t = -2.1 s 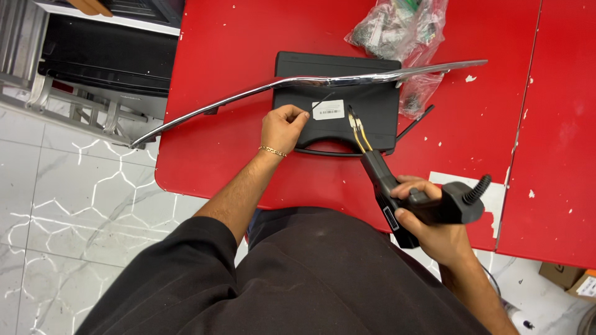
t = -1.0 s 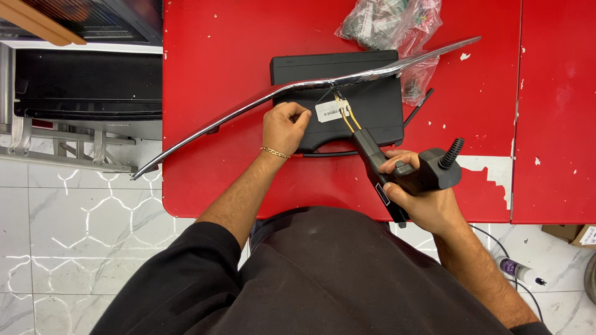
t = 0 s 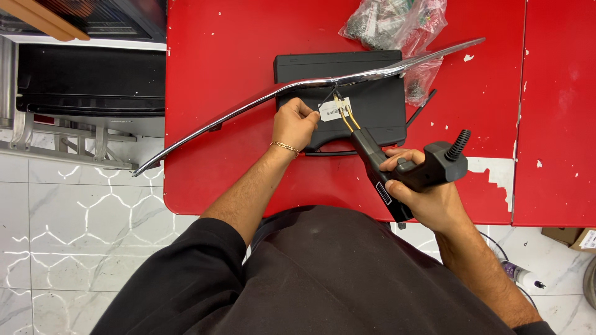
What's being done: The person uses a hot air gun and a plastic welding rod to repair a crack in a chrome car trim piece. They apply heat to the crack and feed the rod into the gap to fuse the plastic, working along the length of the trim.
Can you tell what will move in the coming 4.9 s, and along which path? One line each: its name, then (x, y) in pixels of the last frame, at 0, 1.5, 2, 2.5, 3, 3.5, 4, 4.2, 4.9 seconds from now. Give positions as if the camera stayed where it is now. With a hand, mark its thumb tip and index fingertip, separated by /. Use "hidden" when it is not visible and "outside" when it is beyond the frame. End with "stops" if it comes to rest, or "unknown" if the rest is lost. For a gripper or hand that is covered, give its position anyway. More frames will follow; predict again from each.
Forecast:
black plastic welding gun: (391, 175) (393, 177) (398, 176) (399, 176) (384, 174) (391, 171) (378, 153) (374, 153) (378, 158)
thin black plastic welding rod: (319, 108) (318, 83) (306, 54) (313, 39) (312, 42) (318, 87) (303, 126) (298, 132) (300, 133)
left hand: (317, 116)/(314, 117) (321, 93)/(331, 93) (328, 63)/(332, 73) (331, 53)/(335, 64) (333, 55)/(336, 66) (324, 96)/(325, 98) (314, 112)/(314, 104) (311, 113)/(311, 104) (314, 119)/(318, 110)
right hand: (387, 184)/(389, 170) (393, 188)/(396, 173) (398, 189)/(396, 174) (399, 188)/(396, 172) (388, 184)/(381, 158) (387, 186)/(389, 160) (376, 163)/(374, 140) (371, 163)/(369, 141) (374, 170)/(371, 149)

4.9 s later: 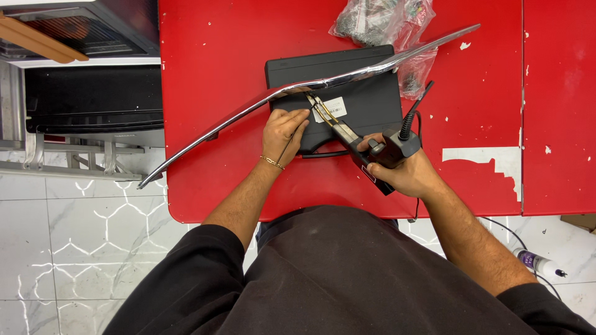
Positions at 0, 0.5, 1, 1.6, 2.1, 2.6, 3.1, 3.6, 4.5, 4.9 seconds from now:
black plastic welding gun: (371, 156) (367, 155) (363, 155) (369, 150) (375, 148) (376, 151) (379, 150) (381, 150) (378, 147) (378, 144)
thin black plastic welding rod: (292, 136) (289, 137) (291, 133) (290, 129) (297, 126) (305, 122) (309, 116) (310, 115) (308, 115) (304, 123)
left hand: (306, 120)/(309, 112) (303, 122)/(306, 116) (304, 124)/(306, 120) (303, 122)/(307, 117) (307, 114)/(309, 104) (307, 134)/(316, 112) (304, 127)/(315, 108) stops
right hand: (367, 168)/(363, 147) (365, 168)/(362, 147) (362, 168)/(358, 147) (365, 166)/(361, 143) (373, 160)/(369, 140) (373, 162)/(368, 142) (378, 161)/(375, 140) stops

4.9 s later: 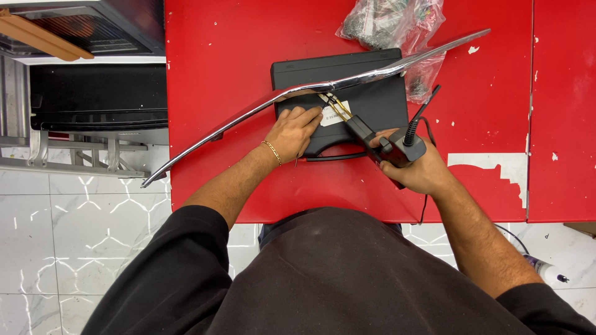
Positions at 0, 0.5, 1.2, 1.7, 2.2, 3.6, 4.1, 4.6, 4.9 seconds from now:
black plastic welding gun: (384, 150) (391, 141) (393, 133) (393, 141) (390, 159) (455, 112) (476, 103) (447, 193) (449, 204)
thin black plastic welding rod: (309, 127) (301, 136) (303, 139) (302, 140) (308, 146) (355, 177) (350, 201) (472, 172) (459, 184)
left hand: (306, 132)/(321, 116) (304, 131)/(320, 116) (304, 129)/(324, 113) (303, 131)/(324, 116) (308, 137)/(329, 124) (368, 160)/(364, 136) (369, 179)/(367, 172) (475, 196)/(500, 187) (443, 209)/(471, 201)
right hand: (382, 166)/(377, 143) (391, 158)/(384, 136) (397, 151)/(383, 132) (392, 155)/(383, 135) (389, 172)/(384, 149) (423, 107)/(433, 101) (457, 76)/(466, 81) (493, 169)/(474, 181) (498, 193)/(474, 199)

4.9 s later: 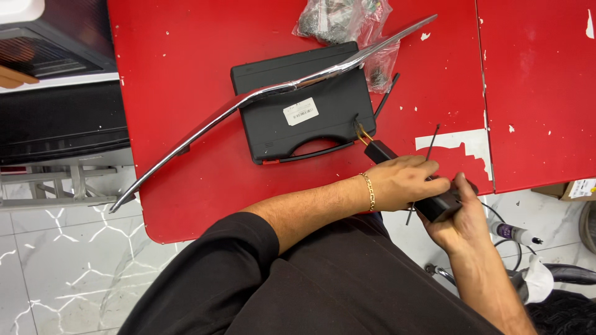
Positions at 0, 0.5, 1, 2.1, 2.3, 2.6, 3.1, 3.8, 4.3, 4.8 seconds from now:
black plastic welding gun: (419, 188) (422, 174) (441, 143) (479, 183) (477, 183) (472, 195) (454, 204) (451, 201) (457, 188) (469, 188)
thin black plastic welding rod: (425, 167) (433, 154) (439, 131) (372, 132) (380, 132) (368, 144) (352, 141) (350, 140) (347, 142) (346, 144)
left hand: (414, 193)/(437, 182) (419, 190)/(437, 174) (470, 186)/(467, 133) (393, 154)/(398, 128) (401, 153)/(405, 131) (383, 161)/(385, 142) (366, 161)/(367, 142) (363, 158)/(363, 143) stops
right hand: (461, 171)/(441, 180) (429, 201)/(441, 183) (419, 177)/(425, 193) (458, 195)/(450, 215) (458, 198)/(449, 216) (447, 207)/(441, 226) (429, 212)/(428, 227) (428, 209)/(431, 221) (435, 201)/(433, 219) (438, 207)/(442, 218)

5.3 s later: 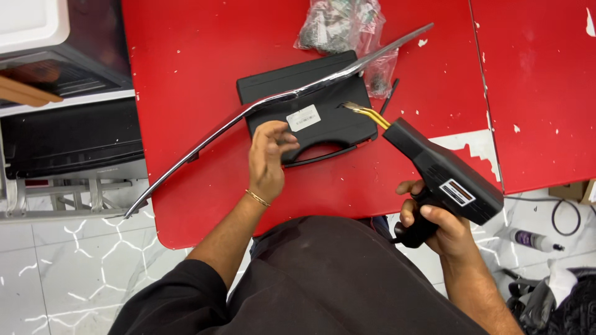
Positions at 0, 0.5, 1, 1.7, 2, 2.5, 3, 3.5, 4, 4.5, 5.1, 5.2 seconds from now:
black plastic welding gun: (443, 177) (399, 146) (394, 145) (398, 137) (432, 129) (462, 141) (395, 151) (390, 134) (389, 130) (392, 129) stops
thin black plastic welding rod: (282, 138) (249, 115) (249, 111) (251, 108) (251, 106) (250, 107) (249, 104) (248, 104) (249, 95) (254, 71) (264, 60) (265, 60)
left hand: (274, 145)/(289, 128) (248, 115)/(255, 106) (252, 107)/(258, 101) (257, 105)/(262, 101) (256, 104)/(260, 101) (256, 105)/(260, 101) (253, 101)/(261, 101) (252, 101)/(258, 98) (253, 92)/(260, 91) (263, 77)/(264, 78) (279, 77)/(277, 73) (280, 77)/(277, 73)
right hand: (422, 214)/(414, 191) (381, 181)/(378, 167) (375, 182)/(374, 164) (378, 176)/(379, 159) (414, 170)/(406, 155) (442, 190)/(434, 172) (380, 183)/(380, 171) (378, 167)/(376, 153) (379, 166)/(375, 151) stops

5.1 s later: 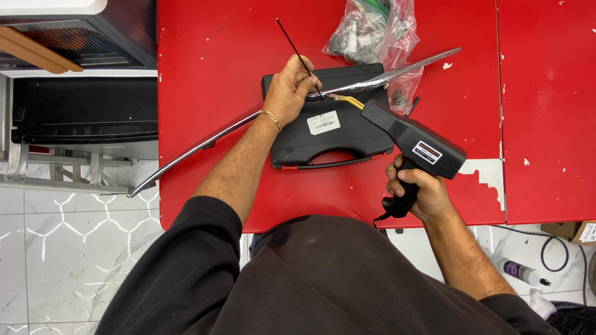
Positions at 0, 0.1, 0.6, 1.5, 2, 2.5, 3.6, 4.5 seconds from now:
black plastic welding gun: (419, 145) (419, 146) (420, 144) (420, 143) (418, 143) (419, 144) (405, 150) (408, 152)
right hand: (402, 176)/(399, 166) (402, 176)/(399, 166) (403, 174)/(398, 166) (403, 172)/(396, 165) (400, 172)/(395, 165) (400, 172)/(395, 166) (379, 178)/(381, 174) (385, 181)/(386, 174)

